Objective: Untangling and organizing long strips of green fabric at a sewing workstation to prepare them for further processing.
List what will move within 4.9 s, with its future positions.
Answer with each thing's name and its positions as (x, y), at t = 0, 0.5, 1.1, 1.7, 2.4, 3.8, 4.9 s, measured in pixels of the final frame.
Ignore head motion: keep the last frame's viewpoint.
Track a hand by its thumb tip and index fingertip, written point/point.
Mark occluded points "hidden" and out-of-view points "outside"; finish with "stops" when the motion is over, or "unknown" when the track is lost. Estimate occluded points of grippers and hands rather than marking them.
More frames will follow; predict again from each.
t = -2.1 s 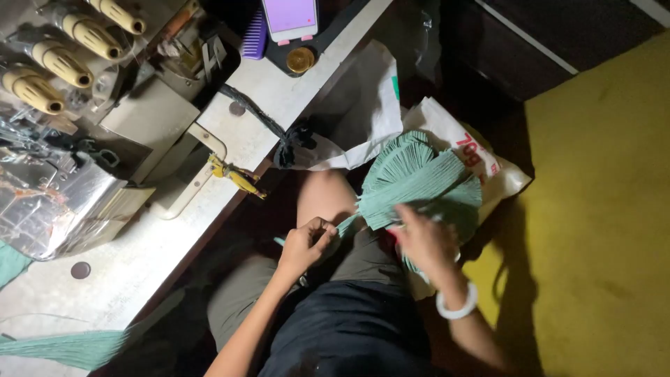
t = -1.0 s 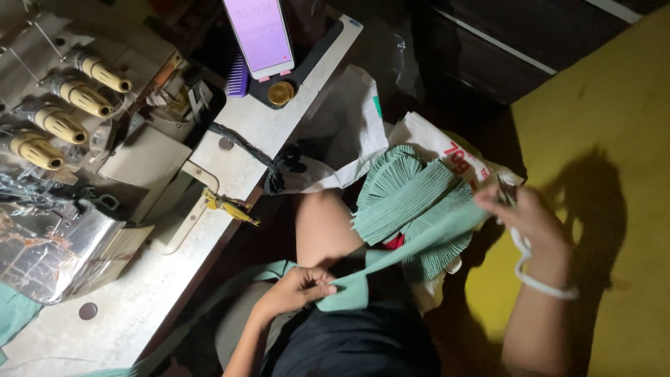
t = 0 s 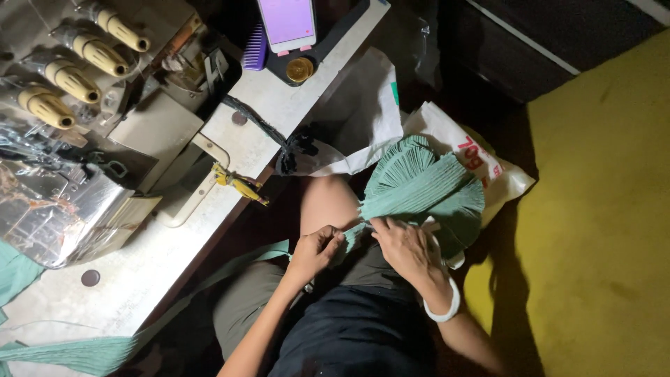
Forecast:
long chain of green fabric strips: (352, 235) (372, 264) (347, 238) (350, 236) (349, 299) (347, 238) (349, 235)
thread snips with white loop: (375, 227) (406, 243) (481, 159) (370, 225) (551, 214) (385, 227) (483, 162)
left hand: (342, 236)/(341, 244) (367, 255)/(374, 254) (344, 238)/(334, 245) (345, 237)/(339, 244) (332, 291)/(342, 278) (347, 237)/(340, 246) (342, 239)/(332, 237)
right hand: (375, 233)/(373, 224) (380, 252)/(384, 239) (460, 157)/(475, 153) (376, 235)/(373, 223) (521, 217)/(525, 223) (379, 236)/(382, 223) (466, 159)/(474, 158)

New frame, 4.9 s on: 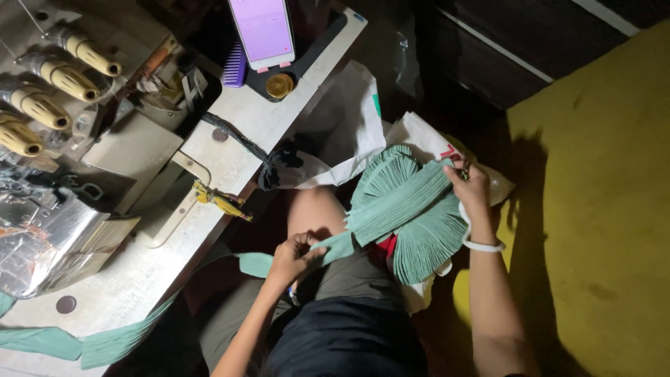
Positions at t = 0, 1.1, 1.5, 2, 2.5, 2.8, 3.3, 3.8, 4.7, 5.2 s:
long chain of green fabric strips: (335, 247) (333, 252) (341, 285) (340, 242) (337, 242) (338, 245) (326, 288) (334, 250) (332, 250) (329, 295)
thread snips with white loop: (463, 170) (369, 239) (451, 246) (463, 169) (376, 234) (360, 237) (457, 249) (469, 163) (358, 239) (471, 248)
left hand: (328, 251)/(318, 250) (332, 253)/(329, 254) (330, 293)/(331, 284) (333, 245)/(323, 257) (332, 245)/(324, 257) (334, 245)/(330, 256) (315, 301)/(310, 301) (317, 250)/(314, 254) (319, 249)/(319, 252) (313, 311)/(325, 294)
right hand: (446, 167)/(454, 166) (364, 249)/(370, 231) (426, 245)/(431, 232) (442, 167)/(451, 167) (376, 247)/(374, 225) (362, 244)/(359, 230) (431, 252)/(434, 242) (448, 162)/(457, 160) (354, 246)/(358, 234) (447, 252)/(445, 247)

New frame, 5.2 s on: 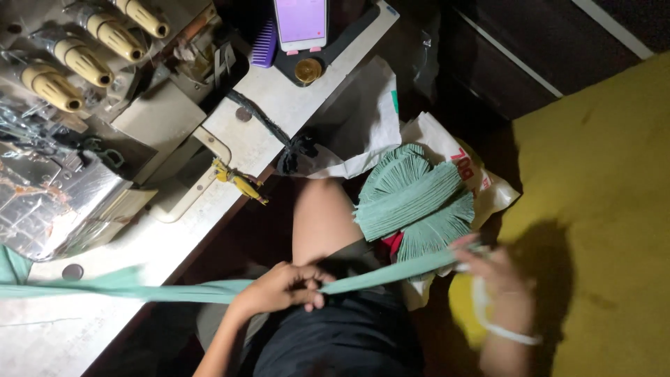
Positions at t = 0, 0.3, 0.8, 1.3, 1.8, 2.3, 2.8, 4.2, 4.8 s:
long chain of green fabric strips: (337, 286) (343, 243) (346, 239) (347, 249) (340, 268) (346, 240) (346, 242) (344, 235) (357, 249)
thread snips with white loop: (478, 250) (481, 175) (394, 235) (375, 239) (495, 191) (392, 230) (364, 235) (399, 233) (383, 251)
left hand: (324, 300)/(335, 284) (341, 249)/(329, 258) (337, 238)/(329, 252) (346, 245)/(339, 255) (330, 271)/(315, 277) (342, 243)/(330, 261) (345, 242)/(337, 258) (349, 243)/(337, 258) (362, 259)/(356, 273)
right hand: (455, 253)/(453, 248) (451, 182)/(466, 184) (383, 242)/(389, 221) (364, 244)/(368, 228) (475, 186)/(481, 185) (379, 238)/(387, 219) (368, 247)/(372, 234) (390, 235)/(396, 219) (360, 252)/(365, 236)

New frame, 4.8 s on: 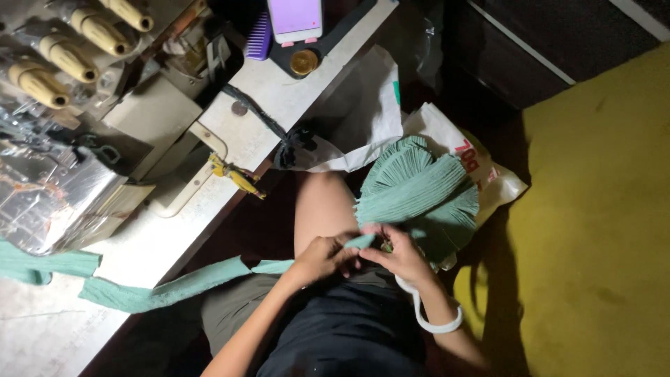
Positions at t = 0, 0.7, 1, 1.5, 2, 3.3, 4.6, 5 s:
long chain of green fabric strips: (359, 243) (338, 249) (340, 241) (342, 241) (365, 266) (344, 233) (344, 237) (345, 240)
thread snips with white loop: (385, 245) (487, 160) (474, 158) (370, 232) (396, 253) (371, 228) (383, 236) (374, 233)
left hand: (363, 254)/(357, 267) (328, 245)/(323, 252) (325, 242)/(322, 249) (332, 239)/(326, 246) (358, 259)/(356, 271) (338, 239)/(339, 245) stops
right hand: (361, 246)/(367, 230) (465, 165)/(476, 169) (457, 160)/(464, 160) (373, 242)/(374, 227) (363, 273)/(363, 244) (373, 237)/(374, 226) (377, 246)/(380, 228) (365, 242)/(370, 221)

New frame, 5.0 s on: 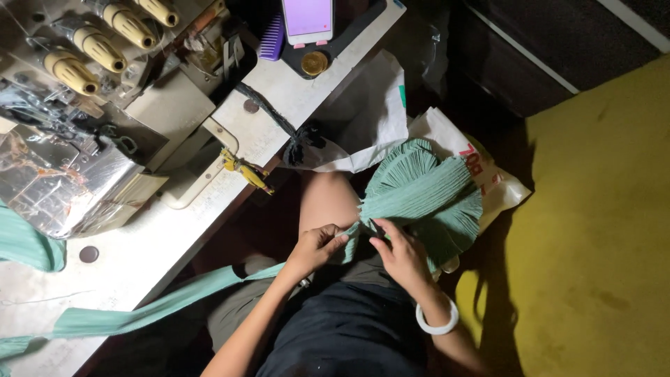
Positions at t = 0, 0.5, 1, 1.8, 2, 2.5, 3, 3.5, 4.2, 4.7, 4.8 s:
long chain of green fabric strips: (351, 239) (358, 257) (351, 229) (374, 250) (342, 276) (296, 261) (299, 276) (334, 288) (352, 234) stops
thread snips with white loop: (379, 232) (513, 185) (447, 202) (408, 240) (469, 225) (402, 219) (367, 228) (415, 258) (485, 165) (390, 233) (372, 236)
left hand: (348, 239)/(343, 245) (341, 272)/(339, 276) (351, 234)/(344, 249) (370, 253)/(365, 274) (329, 284)/(321, 292) (284, 277)/(269, 290) (291, 286)/(271, 298) (312, 294)/(297, 299) (360, 242)/(350, 243) (347, 232)/(339, 246) (348, 234)/(340, 249)
right hand: (370, 240)/(376, 220) (493, 191)/(496, 187) (434, 191)/(446, 184) (382, 244)/(387, 241) (447, 229)/(446, 226) (386, 225)/(402, 201) (369, 229)/(368, 224) (398, 284)/(393, 270) (461, 165)/(475, 167) (383, 245)/(388, 226) (371, 246)/(376, 227)

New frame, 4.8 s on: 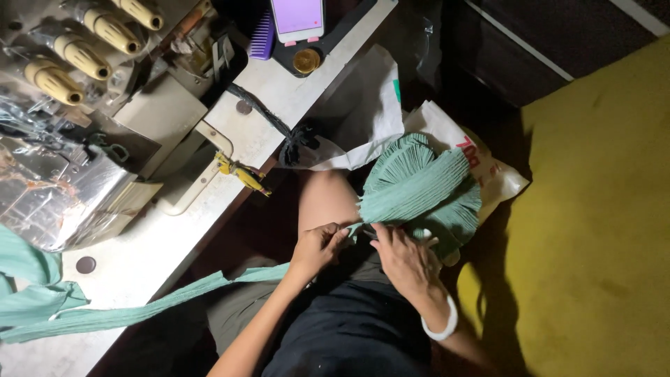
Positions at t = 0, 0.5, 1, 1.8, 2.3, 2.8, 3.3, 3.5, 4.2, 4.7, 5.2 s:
long chain of green fabric strips: (352, 230) (375, 248) (355, 248) (357, 230) (355, 266) (345, 241) (347, 235) (349, 236) (356, 287) (356, 231) (355, 234)
thread snips with white loop: (372, 234) (399, 242) (509, 172) (370, 227) (451, 238) (484, 160) (405, 224) (371, 232) (484, 235) (478, 158) (370, 232)
left hand: (347, 232)/(339, 247) (368, 251)/(358, 265) (343, 252)/(330, 259) (354, 232)/(347, 241) (345, 269)/(341, 266) (338, 245)/(331, 246) (339, 239)/(335, 239) (341, 240)/(338, 241) (347, 288)/(355, 272) (354, 237)/(345, 240) (357, 235)/(351, 244)
right hand: (371, 243)/(375, 225) (370, 249)/(369, 231) (483, 167)/(494, 165) (365, 231)/(370, 222) (419, 240)/(424, 239) (458, 162)/(472, 160) (395, 229)/(400, 212) (371, 245)/(373, 227) (459, 235)/(473, 243) (455, 156)/(468, 155) (370, 243)/(374, 227)

